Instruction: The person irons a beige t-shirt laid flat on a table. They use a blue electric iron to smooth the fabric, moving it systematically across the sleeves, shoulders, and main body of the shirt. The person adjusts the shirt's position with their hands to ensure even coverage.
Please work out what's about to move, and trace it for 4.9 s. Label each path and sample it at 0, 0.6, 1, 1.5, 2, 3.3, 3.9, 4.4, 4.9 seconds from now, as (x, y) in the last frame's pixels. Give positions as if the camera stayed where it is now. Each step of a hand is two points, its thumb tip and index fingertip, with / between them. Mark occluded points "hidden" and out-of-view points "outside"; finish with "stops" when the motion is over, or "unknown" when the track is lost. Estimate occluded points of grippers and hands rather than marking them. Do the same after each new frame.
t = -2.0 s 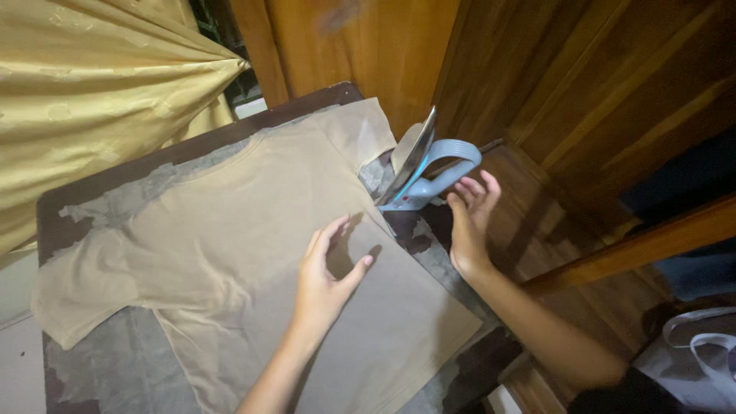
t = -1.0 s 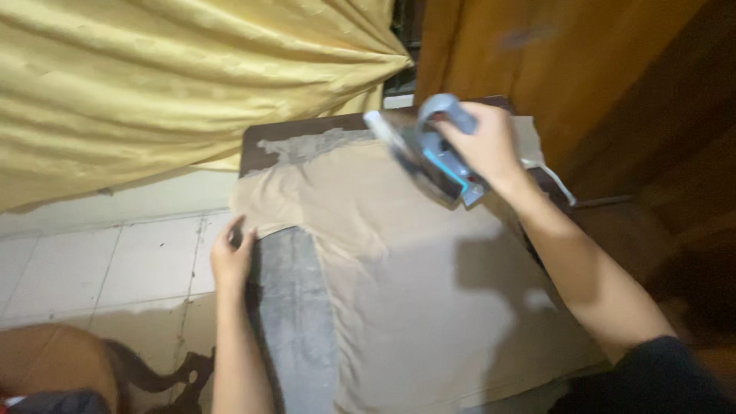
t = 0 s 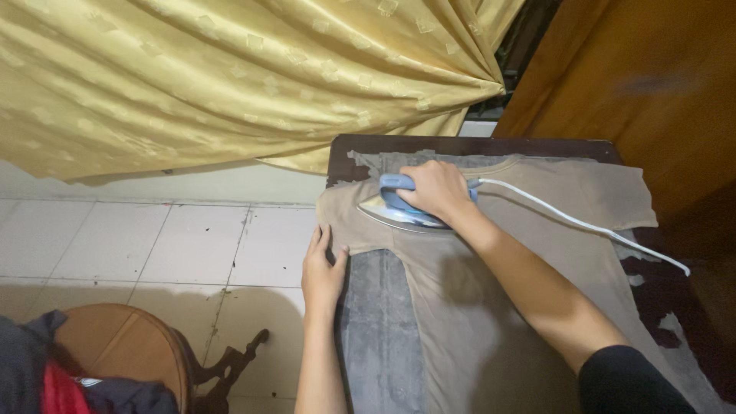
blue electric iron: (412, 205) (409, 203) (405, 199) (404, 197) (392, 188) (384, 204) (396, 206) (467, 164) (520, 180)
right hand: (399, 189)/(404, 183) (393, 189)/(399, 178) (388, 178)/(398, 176) (385, 181)/(393, 178) (385, 165)/(390, 163) (368, 190)/(367, 182) (379, 194)/(379, 189) (490, 135)/(490, 130) (536, 180)/(541, 178)

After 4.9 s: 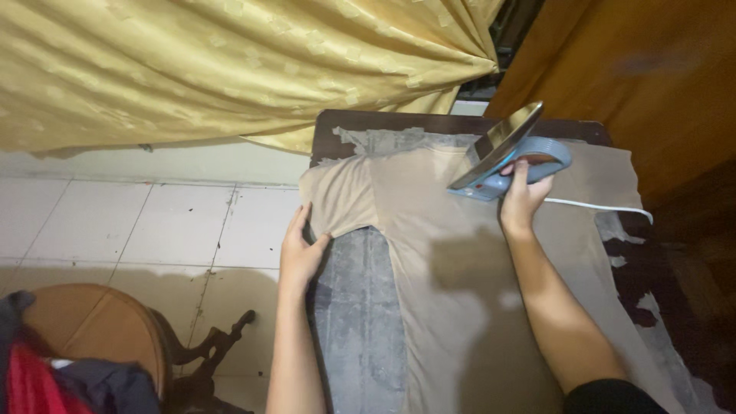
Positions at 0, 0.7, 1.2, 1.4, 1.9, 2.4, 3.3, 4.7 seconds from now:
blue electric iron: (506, 159) (506, 159) (500, 154) (473, 143) (393, 186) (388, 177) (384, 180) (393, 197)
left hand: (328, 235)/(307, 202) (326, 235)/(313, 205) (325, 223)/(299, 190) (324, 226)/(300, 188) (319, 227)/(298, 190) (317, 230)/(298, 193) (317, 230)/(296, 196) (336, 237)/(304, 200)
right hand: (522, 159)/(527, 157) (522, 193)/(552, 170) (517, 157)/(514, 158) (490, 132)/(493, 130) (382, 170)/(387, 162) (368, 157)/(373, 153) (369, 163)/(370, 159) (378, 191)/(384, 181)

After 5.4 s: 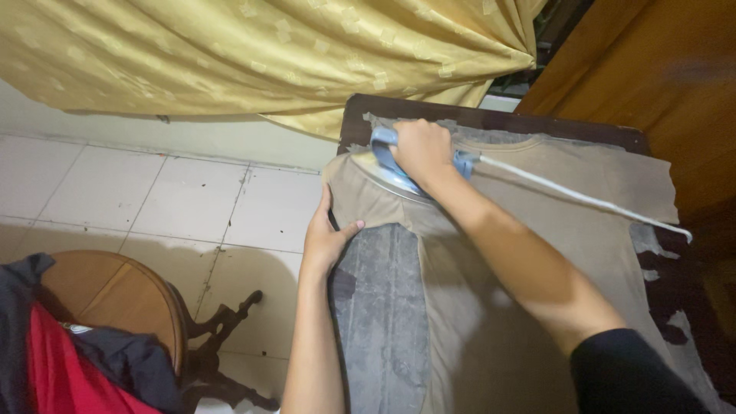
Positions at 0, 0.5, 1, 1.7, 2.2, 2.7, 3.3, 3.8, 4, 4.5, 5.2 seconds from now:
blue electric iron: (407, 167) (404, 167) (398, 147) (462, 161) (581, 149) (540, 178) (472, 194) (403, 175) (371, 177) (409, 166) (375, 174)
right hand: (393, 143)/(397, 138) (387, 142)/(389, 135) (393, 115)/(396, 110) (454, 133)/(453, 123) (591, 109)/(589, 103) (550, 138)/(549, 137) (464, 176)/(467, 161) (388, 159)/(388, 145) (355, 157)/(360, 144) (392, 147)/(393, 144) (353, 162)/(353, 157)

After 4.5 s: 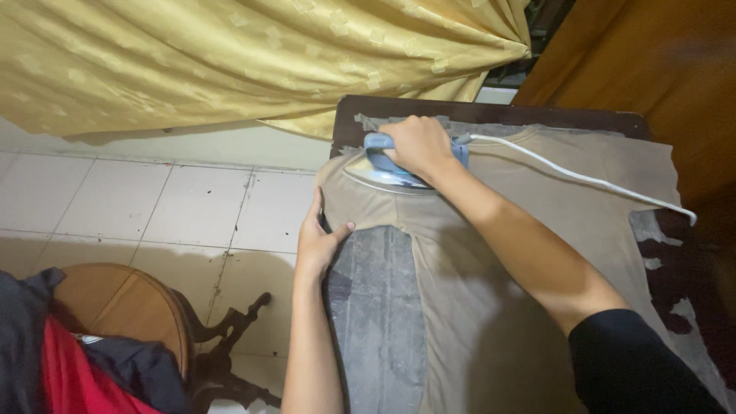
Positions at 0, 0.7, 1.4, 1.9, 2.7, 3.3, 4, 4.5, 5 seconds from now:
blue electric iron: (400, 164) (367, 175) (377, 171) (385, 176) (398, 172) (408, 170) (405, 171) (402, 174) (397, 171)
left hand: (355, 228)/(319, 187) (354, 229)/(310, 187) (354, 228)/(316, 191) (355, 227)/(311, 187) (354, 228)/(314, 189) (352, 228)/(322, 188) (348, 227)/(321, 192) (342, 226)/(320, 192) (340, 227)/(320, 190)
right hand: (382, 147)/(383, 143) (344, 164)/(343, 159) (359, 155)/(362, 152) (370, 163)/(371, 158) (381, 153)/(385, 151) (386, 153)/(395, 151) (385, 155)/(390, 152) (385, 159)/(387, 154) (376, 152)/(383, 150)

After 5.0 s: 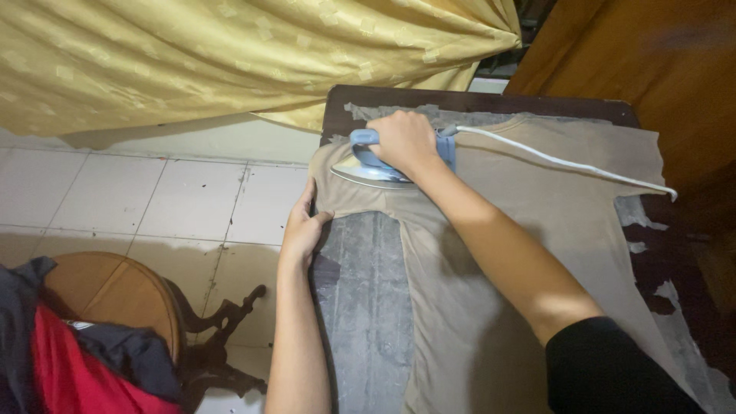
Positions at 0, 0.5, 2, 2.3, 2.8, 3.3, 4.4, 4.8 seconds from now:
blue electric iron: (389, 159) (390, 162) (422, 166) (426, 179) (415, 166) (401, 154) (393, 155) (401, 163)
right hand: (368, 139)/(374, 138) (371, 142)/(375, 139) (407, 150)/(409, 146) (414, 167)/(418, 160) (397, 151)/(402, 145) (382, 135)/(390, 134) (373, 131)/(377, 128) (383, 142)/(380, 136)

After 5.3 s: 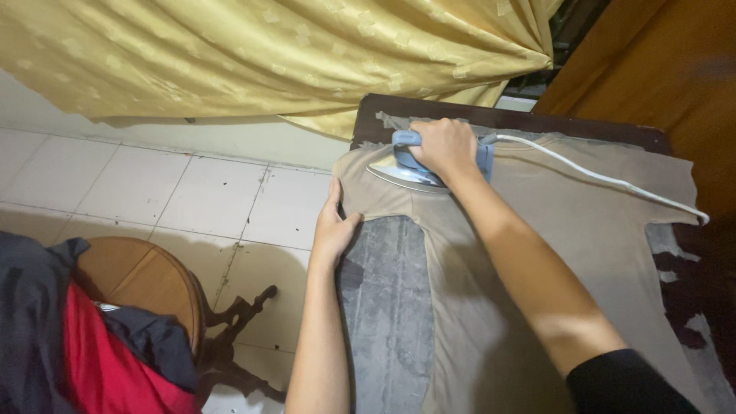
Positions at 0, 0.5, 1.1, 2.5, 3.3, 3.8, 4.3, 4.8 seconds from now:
blue electric iron: (425, 163) (429, 166) (429, 171) (576, 171) (591, 181) (593, 188) (599, 188) (623, 189)
beige t-shirt: (538, 262) (539, 262) (537, 266) (519, 283) (511, 283) stops
left hand: (359, 215)/(336, 178) (358, 215)/(336, 177) (357, 214)/(334, 176) (356, 202)/(330, 177) (369, 208)/(355, 181) (366, 206)/(341, 179) stops
right hand: (410, 140)/(413, 134) (411, 143)/(414, 140) (410, 148)/(417, 148) (620, 155)/(610, 164) (614, 177)/(615, 181) (617, 189)/(613, 191) (624, 185)/(618, 196) (654, 163)/(652, 172)

